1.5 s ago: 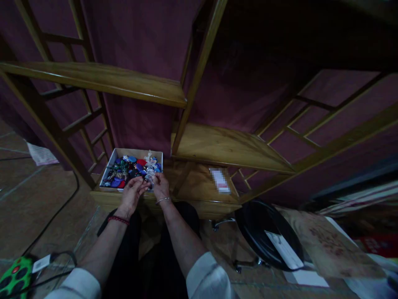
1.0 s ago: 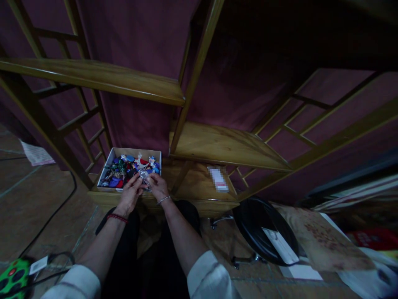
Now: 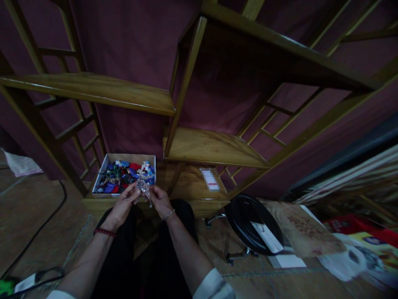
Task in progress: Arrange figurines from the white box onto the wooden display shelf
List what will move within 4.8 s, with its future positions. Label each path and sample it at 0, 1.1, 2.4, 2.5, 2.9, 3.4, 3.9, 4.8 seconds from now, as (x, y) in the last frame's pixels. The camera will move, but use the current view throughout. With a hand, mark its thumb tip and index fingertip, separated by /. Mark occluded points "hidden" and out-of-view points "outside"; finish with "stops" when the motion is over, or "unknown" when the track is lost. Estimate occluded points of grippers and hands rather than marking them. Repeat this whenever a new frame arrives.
clear crystal deer figurine: (143, 186) (195, 202) (208, 196) (207, 195) (211, 193) (217, 188) (224, 182) (237, 178)
left hand: (141, 191)/(140, 183) (193, 203)/(190, 199) (208, 205)/(205, 204) (207, 203)/(204, 204) (211, 200)/(208, 203) (213, 193)/(212, 198) (221, 188)/(219, 195) (240, 177)/(234, 188)
right hand: (147, 191)/(144, 191) (196, 214)/(193, 206) (206, 205)/(205, 201) (206, 205)/(204, 201) (211, 204)/(207, 198) (228, 199)/(222, 195) (234, 193)/(235, 188) (245, 188)/(240, 184)

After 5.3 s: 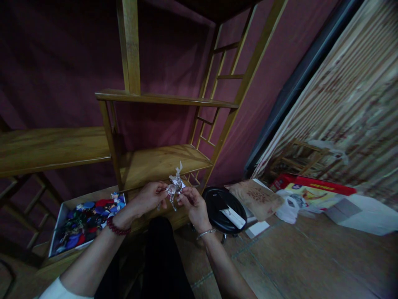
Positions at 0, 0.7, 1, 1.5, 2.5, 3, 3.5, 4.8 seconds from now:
clear crystal deer figurine: (174, 189) (181, 186) (182, 185) (183, 181) (193, 178) (194, 176) (190, 178) (186, 170)
left hand: (172, 192)/(173, 195) (180, 193)/(177, 190) (182, 192)/(179, 187) (183, 188)/(180, 184) (188, 180)/(189, 182) (189, 178)/(189, 172) (190, 182)/(192, 169) (190, 177)/(186, 170)
right hand: (181, 195)/(182, 193) (183, 195)/(183, 186) (186, 194)/(186, 184) (184, 195)/(182, 189) (201, 187)/(193, 186) (205, 187)/(201, 185) (198, 186)/(196, 183) (197, 177)/(193, 172)

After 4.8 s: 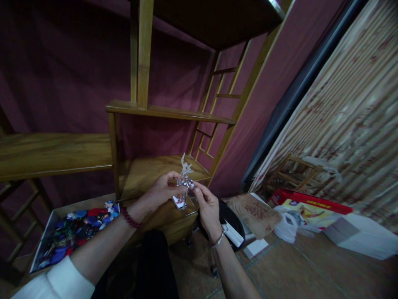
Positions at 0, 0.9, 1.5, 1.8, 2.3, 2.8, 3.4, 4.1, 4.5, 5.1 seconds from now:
clear crystal deer figurine: (185, 182) (185, 178) (195, 178) (201, 175) (216, 164) (229, 149) (242, 125) (240, 101) (232, 95) (221, 93)
left hand: (189, 189)/(185, 182) (192, 185)/(184, 179) (201, 183)/(200, 177) (205, 180)/(203, 173) (215, 169)/(211, 167) (228, 154)/(228, 149) (235, 130)/(240, 121) (239, 109)/(242, 99) (234, 103)/(239, 94) (226, 104)/(231, 96)
right hand: (196, 189)/(192, 183) (190, 193)/(188, 190) (196, 191)/(192, 187) (205, 188)/(199, 185) (217, 179)/(212, 176) (230, 164)/(224, 161) (243, 135)/(236, 138) (236, 108)/(236, 115) (226, 103)/(227, 108) (217, 103)/(216, 104)

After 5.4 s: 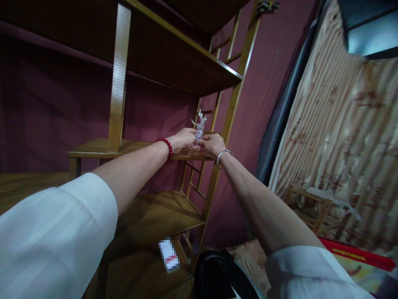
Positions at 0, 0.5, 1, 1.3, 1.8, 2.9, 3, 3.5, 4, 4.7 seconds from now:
clear crystal deer figurine: (199, 134) (195, 132) (193, 132) (193, 132) (193, 133) (191, 134) (191, 134) (191, 133) (191, 134) (191, 137)
left hand: (199, 146)/(207, 138) (201, 142)/(200, 138) (196, 142)/(199, 137) (196, 143)/(198, 138) (197, 144)/(198, 141) (195, 146)/(197, 144) (194, 146)/(197, 144) (196, 144)/(197, 142) (192, 141)/(195, 137) (196, 143)/(199, 142)
right hand: (195, 142)/(196, 142) (191, 142)/(193, 143) (189, 143)/(192, 144) (192, 143)/(193, 143) (190, 143)/(191, 143) (190, 144)/(191, 142) (190, 143)/(191, 142) stops

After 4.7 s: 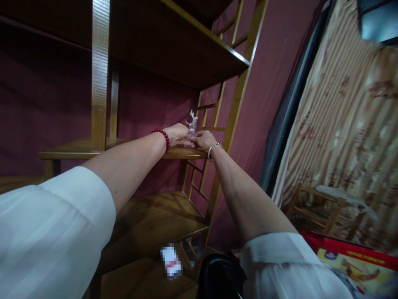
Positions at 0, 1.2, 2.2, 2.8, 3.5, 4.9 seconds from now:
left hand: (196, 138)/(200, 138) (197, 135)/(197, 134) (195, 141)/(197, 138) (195, 135)/(197, 129) stops

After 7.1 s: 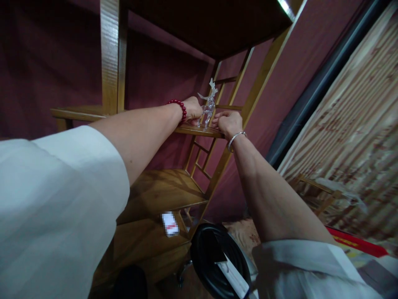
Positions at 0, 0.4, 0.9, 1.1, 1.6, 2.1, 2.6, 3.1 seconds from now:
left hand: (205, 118)/(203, 118) (212, 121)/(212, 124) (133, 266)/(138, 274) (81, 283)/(80, 296) (47, 298)/outside (6, 286)/(16, 273) (11, 290)/(12, 283) (13, 290)/(14, 282)
right hand: (217, 120)/(214, 118) (229, 124)/(226, 118) (146, 233)/(142, 235) (103, 265)/(94, 272) (68, 285)/(53, 290) outside/(30, 285) outside outside

